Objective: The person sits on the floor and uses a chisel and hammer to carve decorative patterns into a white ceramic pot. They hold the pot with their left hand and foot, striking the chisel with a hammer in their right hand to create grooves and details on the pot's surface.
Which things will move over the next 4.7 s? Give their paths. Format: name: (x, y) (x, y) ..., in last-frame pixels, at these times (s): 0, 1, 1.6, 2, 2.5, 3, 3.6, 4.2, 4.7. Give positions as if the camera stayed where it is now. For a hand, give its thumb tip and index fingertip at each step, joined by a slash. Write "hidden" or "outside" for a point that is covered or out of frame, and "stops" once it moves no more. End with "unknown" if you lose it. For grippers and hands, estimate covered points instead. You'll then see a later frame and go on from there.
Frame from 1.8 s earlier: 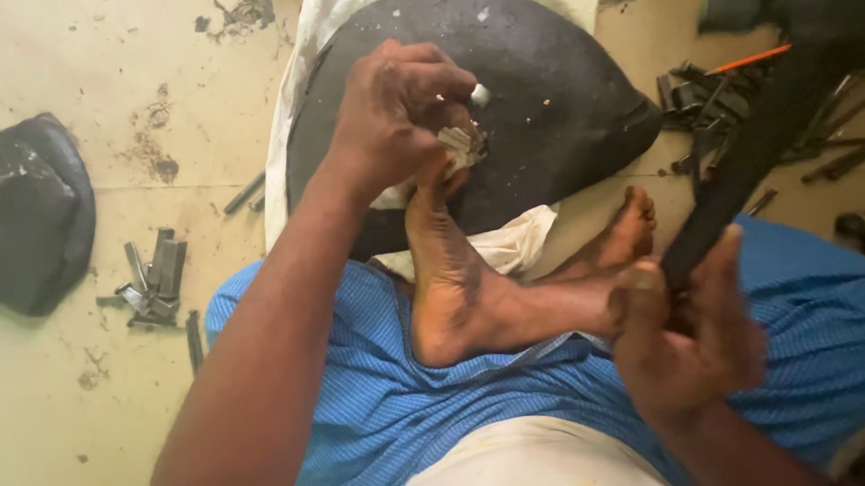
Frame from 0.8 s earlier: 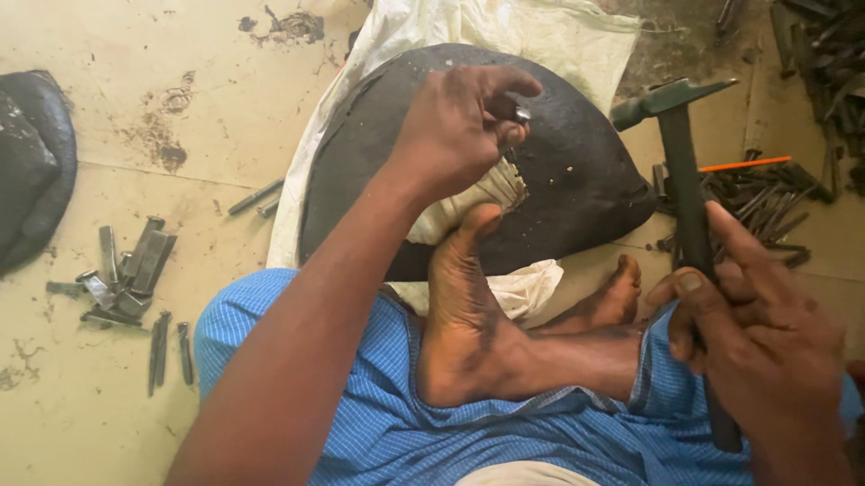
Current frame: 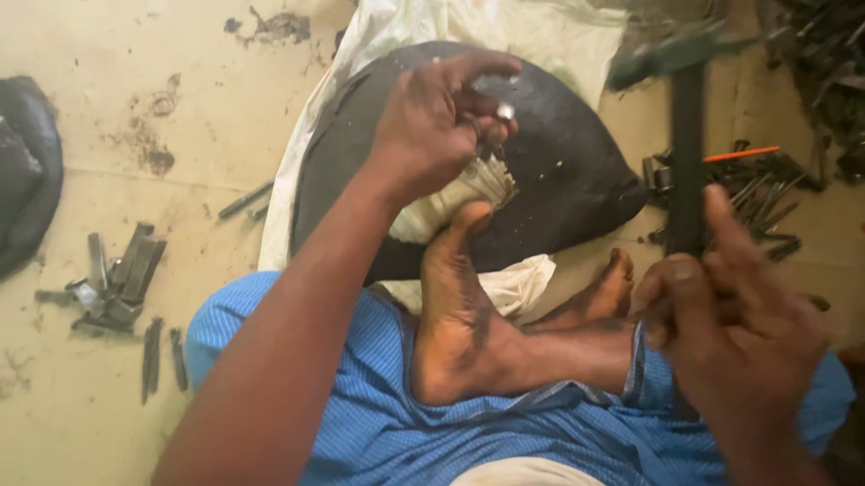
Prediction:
hammer with dark handle: (687, 155) (768, 354) (605, 88) (580, 91) (558, 91) (536, 91) (434, 11) outside (519, 69)
small steel chisel: (497, 112) (501, 117) (484, 112) (480, 109) (468, 110) (463, 118) (443, 128) (438, 139) (434, 153)
left hand: (489, 123)/(516, 70) (501, 127)/(511, 67) (486, 125)/(482, 69) (488, 118)/(470, 64) (480, 114)/(452, 70) (471, 123)/(444, 86) (460, 126)/(427, 100) (459, 134)/(422, 119) (456, 147)/(431, 142)
right hand: (678, 265)/(704, 192) (805, 218)/(771, 218) (691, 202)/(699, 179) (419, 321)/(415, 281) (407, 342)/(393, 285) (604, 210)/(646, 98) (457, 368)/(439, 292) (470, 377)/(449, 292) (459, 375)/(443, 323)

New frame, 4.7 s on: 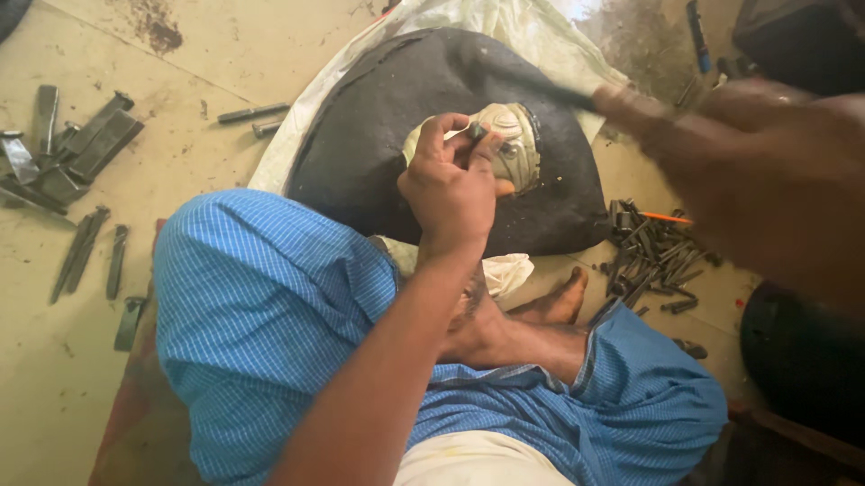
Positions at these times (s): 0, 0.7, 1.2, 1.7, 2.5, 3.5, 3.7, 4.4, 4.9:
hammer with dark handle: (554, 92) (511, 57) (709, 16) hidden hidden hidden (613, 127) (712, 169) (602, 175)
small steel chisel: (476, 134) (470, 146) (467, 118) (483, 123) (498, 116) (520, 110) (525, 110) (537, 111) (541, 120)
left hand: (499, 135)/(476, 124) (491, 144)/(464, 134) (488, 122)/(456, 90) (503, 130)/(468, 86) (511, 124)/(481, 68) (512, 119)/(523, 66) (523, 119)/(536, 68) (533, 114)/(555, 75) (531, 116)/(562, 86)
right hand: (417, 350)/(416, 298) (422, 354)/(420, 295) (418, 352)/(419, 274) (413, 352)/(412, 279) (416, 337)/(409, 277) (668, 237)/(697, 179) (652, 245)/(675, 185) (658, 252)/(670, 203) (656, 266)/(656, 255)

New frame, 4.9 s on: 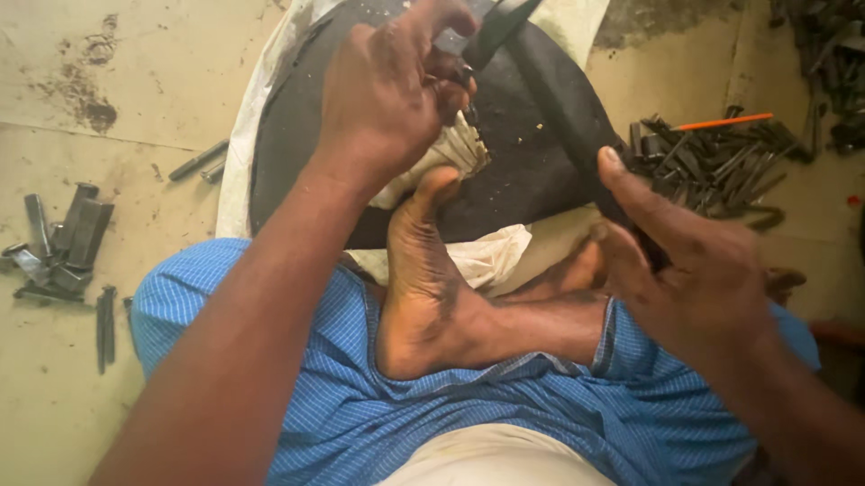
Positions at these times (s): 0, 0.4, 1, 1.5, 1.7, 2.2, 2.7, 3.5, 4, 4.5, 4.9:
hammer with dark handle: (561, 115) (577, 131) (581, 147) (726, 186) (661, 165) (580, 185) (575, 201) (577, 203) (606, 210) stops
small steel chisel: (459, 73) (465, 79) (476, 91) (481, 101) (482, 105) (482, 111) (488, 123) outside (446, 84) hidden hidden
white carved pot: (443, 154) (443, 154) (443, 154) (443, 154) (443, 154) (443, 154) (443, 154) (443, 154) (413, 153) (375, 119) (368, 118)
left hand: (450, 70)/(466, 24) (465, 85)/(479, 37) (474, 103)/(488, 50) (479, 108)/(496, 59) (474, 103)/(502, 58) (470, 109)/(505, 73) (485, 113)/(508, 81) outside/(425, 15) (439, 64)/(474, 37) (312, 15)/outside (291, 80)/(303, 62)
right hand: (650, 215)/(652, 197) (624, 243)/(649, 182) (616, 260)/(628, 207) (623, 257)/(664, 200) (615, 272)/(653, 223) (574, 278)/(603, 238) (570, 293)/(606, 253) (559, 277)/(577, 234) (449, 202)/(470, 181) (357, 159)/(448, 64) (379, 192)/(391, 18)

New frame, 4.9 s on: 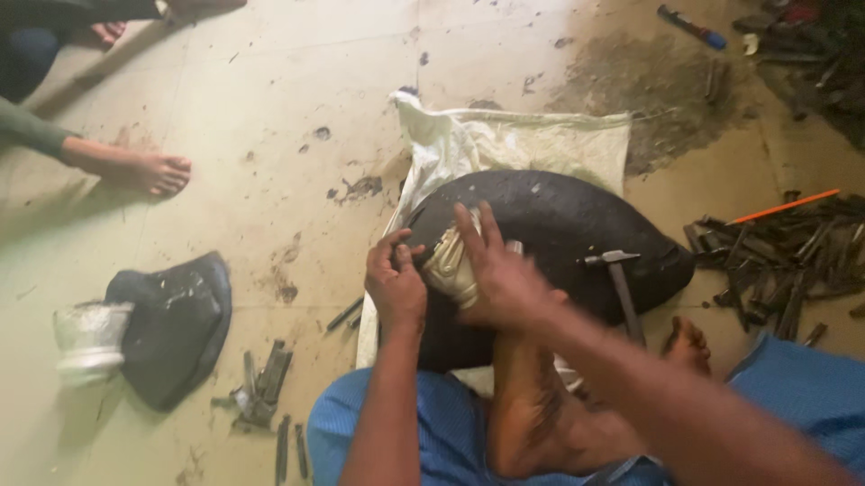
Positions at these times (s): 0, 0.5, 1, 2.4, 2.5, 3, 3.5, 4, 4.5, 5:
hammer with dark handle: (626, 304) (626, 304) (626, 304) (552, 205) (529, 205) (505, 199) (482, 192) (460, 186) (482, 203) (526, 109)
small steel chisel: hidden hidden (432, 257) (453, 251) stops
white carved pot: (457, 266) (491, 272) (502, 269) (490, 271) stops
left hand: (403, 252)/(409, 239) (422, 248)/(431, 234) (427, 247)/(433, 234) (466, 243)/(460, 234) (467, 243)/(460, 233) (468, 242)/(460, 232) (469, 243)/(461, 233) (470, 242)/(462, 233) (469, 243)/(459, 234) (472, 245)/(466, 236)
right hand: (471, 320)/(463, 204) (543, 289)/(486, 229) (540, 276)/(506, 215) (670, 272)/(644, 192) (652, 266)/(622, 190) (599, 263)/(564, 203) (592, 254)/(554, 197) (591, 266)/(552, 215) (610, 265)/(573, 212) (607, 279)/(570, 229)

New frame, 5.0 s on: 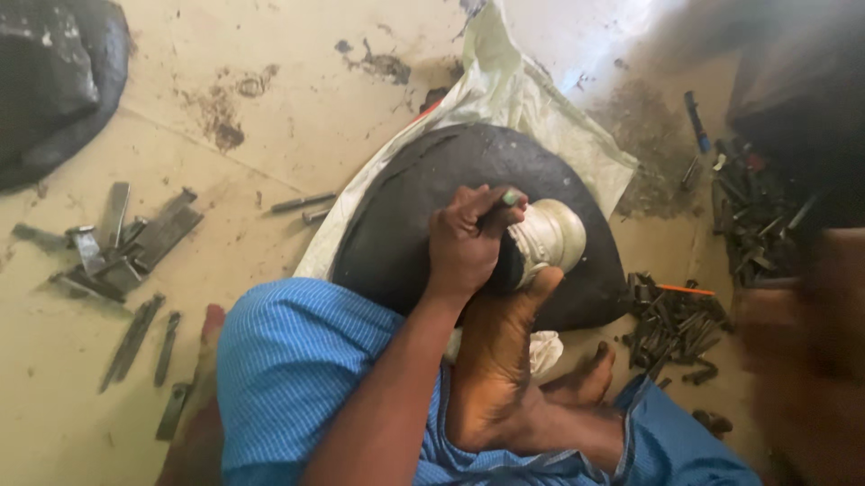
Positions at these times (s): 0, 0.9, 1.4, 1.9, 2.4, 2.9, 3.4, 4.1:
hammer with dark handle: (770, 121) (773, 174) (603, 233) (778, 233) (689, 218) outside (607, 249) (640, 261)
small steel chisel: (506, 204) (514, 210) (514, 213) (505, 204) (514, 218) (516, 220) (519, 224) (525, 232)
left hand: (526, 209)/(523, 195) (529, 218)/(530, 203) (532, 222)/(532, 209) (521, 213)/(522, 201) (518, 218)/(528, 206) (522, 222)/(532, 208) (524, 224)/(533, 208) (527, 226)/(540, 217)
right hand: (665, 305)/(655, 246) (690, 323)/(685, 273) (668, 349)/(652, 292) (732, 350)/(794, 292) (713, 355)/(740, 295) (739, 342)/(754, 302) (654, 350)/(654, 290) (671, 360)/(684, 314)

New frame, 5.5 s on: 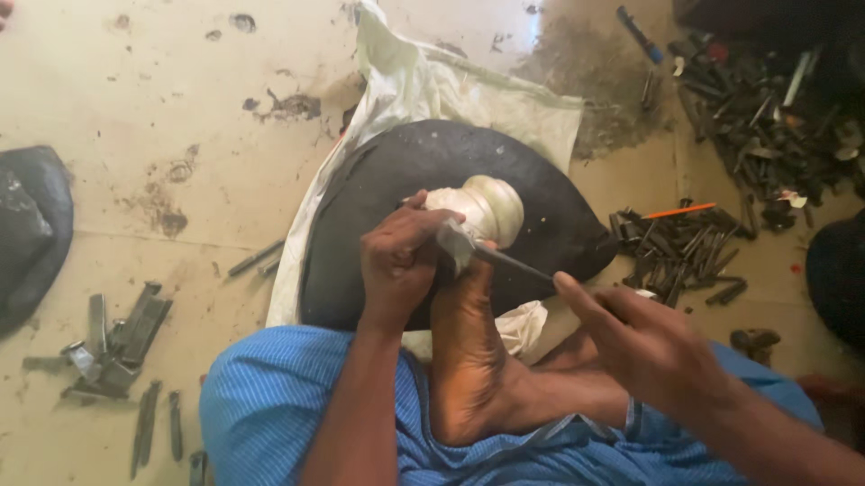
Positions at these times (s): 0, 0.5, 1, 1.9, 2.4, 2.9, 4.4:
hammer with dark handle: (514, 265) (580, 357) (567, 356) (521, 297) (518, 304) (515, 314) (580, 300)
small steel chisel: (445, 234) (451, 238) (453, 245) (454, 248) (458, 252) (462, 256) (358, 214)
white carved pot: (473, 216) (473, 218) (474, 217) (476, 213) (475, 213) (476, 213) (456, 238)
left hand: (441, 224)/(455, 213) (441, 233)/(457, 221) (443, 243)/(462, 226) (449, 250)/(466, 233) (452, 252)/(469, 236) (462, 259)/(473, 240) (364, 208)/(375, 208)
right hand: (602, 340)/(569, 289) (644, 359)/(601, 349) (594, 352)/(577, 317) (586, 347)/(579, 332) (597, 342)/(570, 312) (599, 351)/(576, 323) (570, 336)/(565, 328)

